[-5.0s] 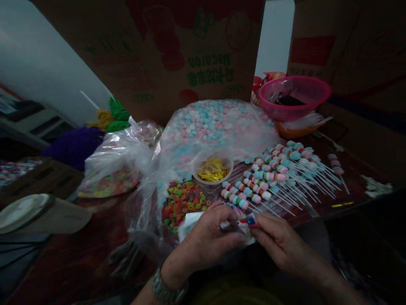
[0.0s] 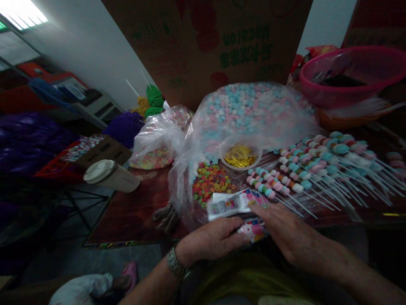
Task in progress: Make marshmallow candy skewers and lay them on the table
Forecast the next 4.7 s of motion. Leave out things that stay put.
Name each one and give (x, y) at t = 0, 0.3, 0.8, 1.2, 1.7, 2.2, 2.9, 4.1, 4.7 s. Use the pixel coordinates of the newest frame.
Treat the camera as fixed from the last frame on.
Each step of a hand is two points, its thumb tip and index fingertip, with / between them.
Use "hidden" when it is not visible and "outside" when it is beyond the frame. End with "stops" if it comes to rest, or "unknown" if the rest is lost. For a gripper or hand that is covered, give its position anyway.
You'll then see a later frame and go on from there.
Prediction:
printed clear candy wrapper: (250, 230) (244, 216) (241, 219) (244, 223) (219, 200) (212, 207) (215, 213) (214, 220) (213, 217)
pastel marshmallow skewer: (250, 230) (244, 216) (241, 219) (244, 224) (220, 198) (212, 207) (215, 213) (214, 220) (213, 217)
left hand: (248, 236)/(253, 237) (248, 217)/(247, 227) (249, 223)/(247, 238) (246, 242)/(240, 246) (220, 199)/(224, 207) (215, 191)/(218, 197) (218, 194)/(221, 199) (217, 197)/(219, 200) (215, 194)/(217, 198)
right hand: (273, 229)/(249, 211) (252, 218)/(247, 204) (254, 209)/(250, 216) (252, 235)/(249, 235) (237, 166)/(242, 172) (243, 158)/(247, 157) (237, 162)/(238, 159) (239, 155)/(241, 155) unknown

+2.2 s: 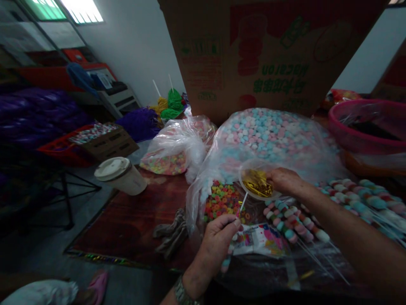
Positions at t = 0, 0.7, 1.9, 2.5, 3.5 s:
printed clear candy wrapper: (233, 241) (236, 249) (234, 258) (233, 254) hidden
pastel marshmallow skewer: (233, 241) (236, 249) (234, 258) (233, 254) hidden
left hand: (240, 221)/(239, 228) (243, 226)/(243, 232) (242, 230)/(240, 233) (240, 225)/(239, 229) unknown
right hand: (265, 185)/(269, 184) (257, 188)/(258, 184) (261, 180)/(262, 180) unknown

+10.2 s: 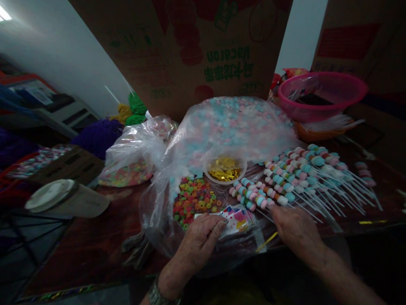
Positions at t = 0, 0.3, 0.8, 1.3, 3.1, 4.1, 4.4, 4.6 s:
printed clear candy wrapper: (231, 220) (232, 222) (246, 231) (235, 213) (250, 242) (256, 246) (252, 247) (248, 263)
pastel marshmallow skewer: (274, 196) (274, 196) (274, 196) (279, 188) hidden (259, 246) (255, 248) (248, 265)
left hand: (223, 224)/(228, 229) (224, 225)/(231, 226) (236, 236)/(234, 244) (222, 227)/(229, 223) (234, 242)/(240, 239) (271, 265)/(255, 251) (266, 273)/(261, 234) (254, 254)/(258, 262)
right hand: (277, 214)/(271, 214) (270, 219)/(267, 214) (258, 230)/(262, 245) (294, 178)/(288, 181) unknown

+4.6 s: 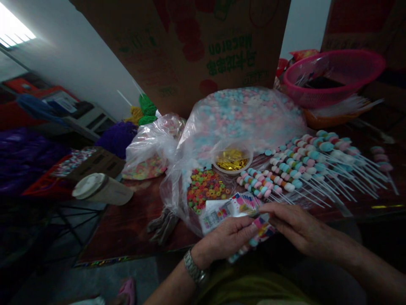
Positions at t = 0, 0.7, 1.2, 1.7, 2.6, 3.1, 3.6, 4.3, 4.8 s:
printed clear candy wrapper: (252, 237) (234, 233) (229, 239) (219, 233) (200, 221) (218, 228) (218, 240) (222, 244) (220, 243)
pastel marshmallow skewer: (252, 237) (233, 230) (228, 236) (216, 231) (194, 222) (214, 229) (214, 242) (217, 246) (215, 246)
gold twist tie: hidden hidden hidden hidden hidden (238, 227) (227, 222) (234, 216) (231, 216)
left hand: (258, 230)/(263, 238) (242, 232)/(241, 234) (239, 241)/(244, 255) (235, 245)/(239, 244) (206, 198)/(209, 206) (222, 209)/(223, 214) (229, 212)/(234, 214) (226, 218)/(230, 228) (228, 226)/(228, 210)
right hand: (273, 223)/(256, 214) (240, 229)/(241, 240) (246, 222)/(239, 223) (248, 249)/(253, 263) (226, 155)/(223, 158) (226, 212)/(223, 192) (229, 215)/(215, 205) (233, 212)/(248, 182) (228, 224)/(237, 233)

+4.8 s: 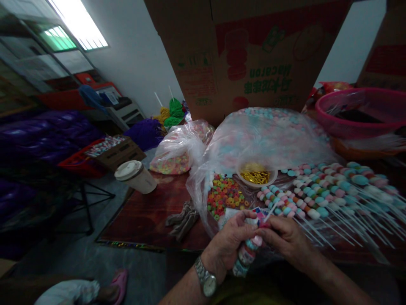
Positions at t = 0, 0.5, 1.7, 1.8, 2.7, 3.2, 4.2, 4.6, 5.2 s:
printed clear candy wrapper: (249, 249) (260, 214) (245, 235) (246, 232) hidden hidden hidden hidden hidden
pastel marshmallow skewer: (249, 249) (260, 214) (244, 236) (247, 230) hidden hidden hidden hidden hidden
printed clear candy wrapper: hidden hidden hidden hidden hidden hidden (294, 236) (288, 228) (283, 221)
left hand: (261, 233)/(257, 219) (226, 194)/(247, 196) (220, 198)/(250, 200) (236, 210)/(239, 202) (279, 238)/(275, 223) (257, 233)/(255, 210) (295, 240)/(292, 245) (285, 229)/(280, 234) (278, 222)/(272, 229)
right hand: (258, 232)/(264, 244) (265, 233)/(262, 240) (244, 226)/(250, 241) (250, 216)/(250, 232) unknown

